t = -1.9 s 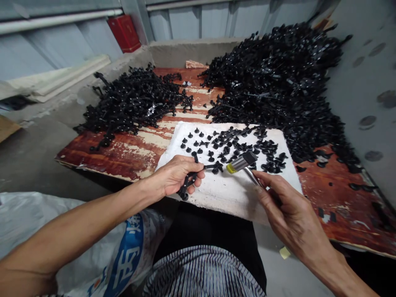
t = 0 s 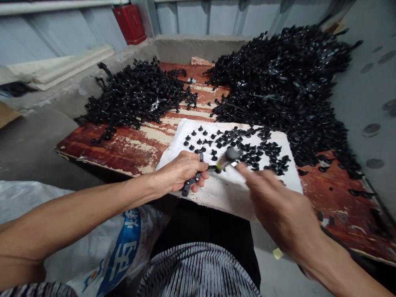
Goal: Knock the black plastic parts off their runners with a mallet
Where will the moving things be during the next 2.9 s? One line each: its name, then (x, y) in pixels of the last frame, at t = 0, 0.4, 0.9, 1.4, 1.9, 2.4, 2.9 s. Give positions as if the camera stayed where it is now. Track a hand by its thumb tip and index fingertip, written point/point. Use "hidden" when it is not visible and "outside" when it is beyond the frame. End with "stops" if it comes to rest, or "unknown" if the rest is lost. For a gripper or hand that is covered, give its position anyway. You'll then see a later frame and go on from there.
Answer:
yellow-tipped mallet: (234, 164) (239, 167) (226, 162) (248, 166) (252, 166) (251, 166) (247, 167)
black plastic linked runner: (198, 172) (199, 173) (197, 183) (205, 178) (208, 175) stops
left hand: (209, 168)/(206, 170) (209, 166)/(207, 171) (209, 179)/(202, 181) (215, 173)/(204, 182) (218, 169)/(203, 182) (218, 170)/(203, 182) (216, 171)/(199, 177)
right hand: (260, 190)/(243, 165) (256, 190)/(235, 168) (249, 181)/(228, 161) (255, 180)/(246, 163) (258, 178)/(248, 161) (258, 179)/(249, 161) (256, 178)/(244, 161)

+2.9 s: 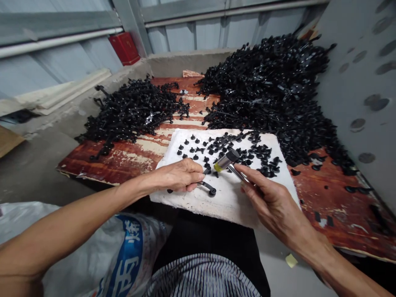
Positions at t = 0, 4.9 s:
left hand: (208, 178)/(191, 186) (214, 120)/(218, 124)

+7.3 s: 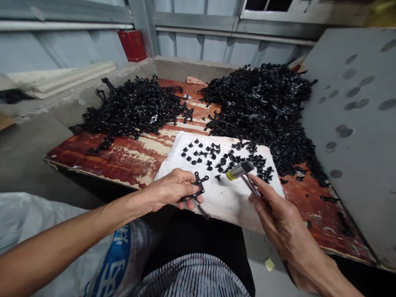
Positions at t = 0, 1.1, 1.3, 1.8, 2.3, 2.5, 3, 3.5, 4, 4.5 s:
yellow-tipped mallet: (249, 181) (232, 176) (231, 171) (220, 159) (225, 163) (229, 163) (233, 163) (238, 172) (237, 180) (244, 178)
black plastic linked runner: (198, 190) (202, 174) (200, 179) (189, 162) (195, 166) (196, 167) (184, 161) (184, 163) (194, 164) (191, 185)
left hand: (205, 189)/(200, 193) (208, 172)/(211, 174) (205, 178)/(205, 181) (198, 160)/(193, 163) (199, 165)/(200, 169) (202, 165)/(202, 168) (195, 161)/(188, 163) (196, 156)/(187, 160) (201, 159)/(198, 164) (206, 178)/(195, 184)
right hand: (251, 195)/(244, 176) (246, 190)/(232, 173) (244, 187)/(230, 171) (234, 173)/(220, 156) (240, 176)/(226, 161) (242, 176)/(228, 161) (249, 175)/(235, 159) (244, 182)/(235, 166) (240, 189)/(234, 174) (244, 186)/(239, 172)

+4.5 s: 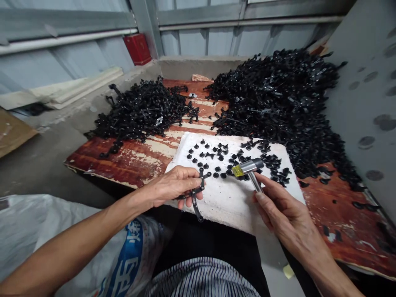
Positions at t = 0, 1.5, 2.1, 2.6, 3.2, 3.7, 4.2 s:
yellow-tipped mallet: (255, 181) (261, 182) (260, 183) (231, 169) (230, 171) (240, 173) (263, 179)
black plastic linked runner: (196, 191) (206, 188) (204, 187) (204, 186) (203, 188) (218, 208) (225, 198)
left hand: (211, 182)/(201, 189) (220, 178)/(210, 185) (214, 178)/(209, 183) (212, 177)/(210, 184) (211, 179)/(208, 186) (228, 201)/(222, 212) (236, 198)/(221, 190)
right hand: (255, 192)/(250, 174) (261, 191)/(255, 173) (259, 192)/(254, 174) (252, 191)/(232, 169) (251, 194)/(232, 171) (232, 184)/(236, 190) (242, 185)/(251, 193)

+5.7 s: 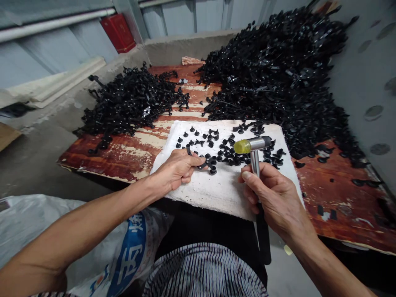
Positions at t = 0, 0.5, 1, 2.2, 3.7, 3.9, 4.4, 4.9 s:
yellow-tipped mallet: (255, 163) (249, 154) (224, 154) (252, 163) (213, 147) (238, 137) (234, 142) (246, 160)
black plastic linked runner: (203, 161) (202, 162) (201, 163) (202, 173) (199, 170) (200, 170) (199, 175) (207, 176)
left hand: (205, 160)/(198, 159) (205, 159)/(198, 157) (206, 159)/(198, 158) (205, 160)/(199, 168) (203, 159)/(197, 169) (203, 160)/(196, 169) (207, 163)/(200, 173) (183, 174)/(183, 185)
right hand: (240, 170)/(243, 173) (257, 172)/(242, 143) (248, 174)/(224, 150) (256, 176)/(251, 156) (236, 165)/(216, 145) (242, 159)/(224, 129) (233, 155)/(223, 140) (224, 171)/(235, 178)

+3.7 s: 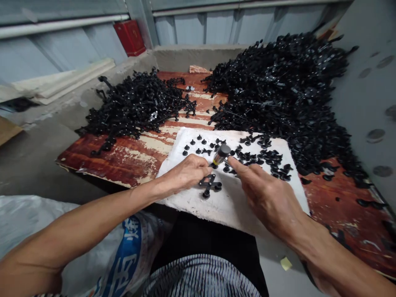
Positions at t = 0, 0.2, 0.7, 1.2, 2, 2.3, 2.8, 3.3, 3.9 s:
yellow-tipped mallet: (226, 159) (256, 153) (248, 157) (263, 177) (245, 175) stops
black plastic linked runner: (208, 181) (209, 181) (209, 186) (220, 189) (194, 175) stops
left hand: (212, 170)/(206, 180) (212, 171)/(205, 179) (217, 174)/(211, 185) (195, 186)/(193, 197) (202, 169)/(197, 177) stops
right hand: (250, 180)/(229, 157) (257, 175)/(242, 144) (248, 170)/(236, 153) (241, 187)/(247, 194) (233, 182)/(237, 192) (235, 181)/(238, 192) stops

